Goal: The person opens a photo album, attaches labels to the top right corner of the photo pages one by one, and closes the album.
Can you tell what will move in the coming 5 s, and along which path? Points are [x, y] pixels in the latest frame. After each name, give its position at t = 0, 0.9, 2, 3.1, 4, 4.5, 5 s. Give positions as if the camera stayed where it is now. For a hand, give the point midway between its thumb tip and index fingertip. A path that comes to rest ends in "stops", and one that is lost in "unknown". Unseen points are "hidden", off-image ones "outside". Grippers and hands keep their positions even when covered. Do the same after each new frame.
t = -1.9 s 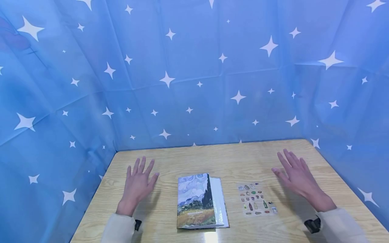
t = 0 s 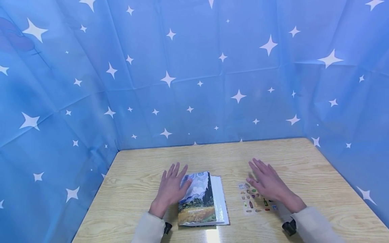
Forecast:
left hand: [194, 173] [202, 177] [209, 181] [218, 184] [213, 178] [206, 175] [200, 173]
right hand: [254, 171] [242, 177] [230, 184] [218, 194] stops

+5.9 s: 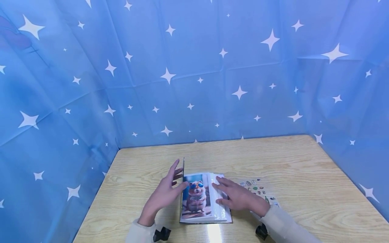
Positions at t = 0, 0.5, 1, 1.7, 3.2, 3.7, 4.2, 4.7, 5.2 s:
photo album with painted landscape cover: [202, 197] [198, 196] [193, 196] [189, 197] [186, 199] stops
left hand: [187, 170] [176, 170] [168, 170] [159, 173] [152, 185] stops

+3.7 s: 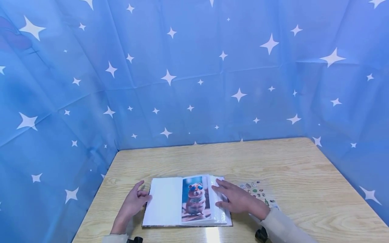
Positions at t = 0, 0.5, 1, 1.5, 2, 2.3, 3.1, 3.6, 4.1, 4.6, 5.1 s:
left hand: [151, 188] [149, 187] [150, 186] [151, 186] [160, 184] [173, 181] [207, 183] [227, 192] [246, 204] [260, 217] [265, 223]
right hand: [219, 195] [219, 194] [227, 190] [235, 186] [242, 184] [247, 182] [261, 182] [262, 183] [262, 185] stops

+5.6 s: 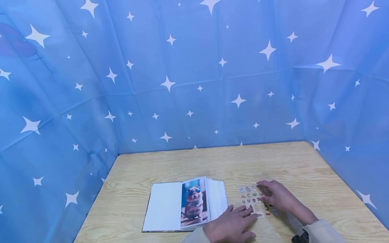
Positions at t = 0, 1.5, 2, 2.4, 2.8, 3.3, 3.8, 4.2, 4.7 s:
transparent sticker sheet: [257, 201] [258, 201] [258, 202] [258, 201] [256, 202] [254, 201] [249, 200] [247, 200] [245, 201]
left hand: [263, 227] [263, 227] [263, 226] [262, 223] [255, 207] [239, 191] [235, 185] [233, 180] [232, 181]
right hand: [263, 193] [263, 184] [264, 184] [265, 183] [263, 181] [262, 179] [259, 177] [257, 176] [255, 179]

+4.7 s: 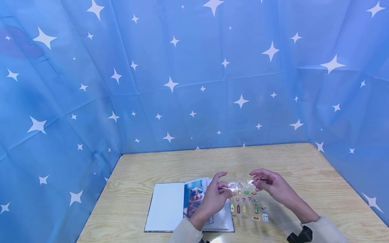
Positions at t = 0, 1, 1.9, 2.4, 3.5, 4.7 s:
transparent sticker sheet: [248, 202] [244, 202] [242, 209] [241, 210] [240, 214] [244, 212]
small sticker label: [233, 186] [233, 186] [235, 190] [236, 190] [237, 192] [242, 188]
right hand: [257, 180] [253, 178] [239, 187] [240, 189] [240, 191] [247, 187]

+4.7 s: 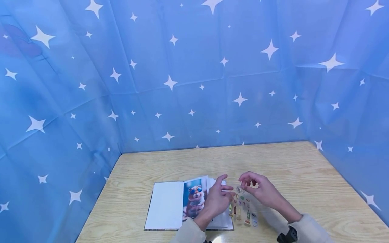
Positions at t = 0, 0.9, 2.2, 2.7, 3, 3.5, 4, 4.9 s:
transparent sticker sheet: [243, 210] [250, 212] [254, 214] [254, 214] [254, 214] [254, 214] [254, 214] hidden
small sticker label: [241, 186] [244, 186] [242, 184] [239, 184] [237, 182] [229, 181] [219, 181] [205, 183]
left hand: [235, 185] [241, 190] [228, 183] [216, 193] [213, 198] [214, 203] [215, 203] unknown
right hand: [246, 185] [249, 184] [247, 183] [244, 183] [242, 181] [234, 180] [223, 179] [211, 178]

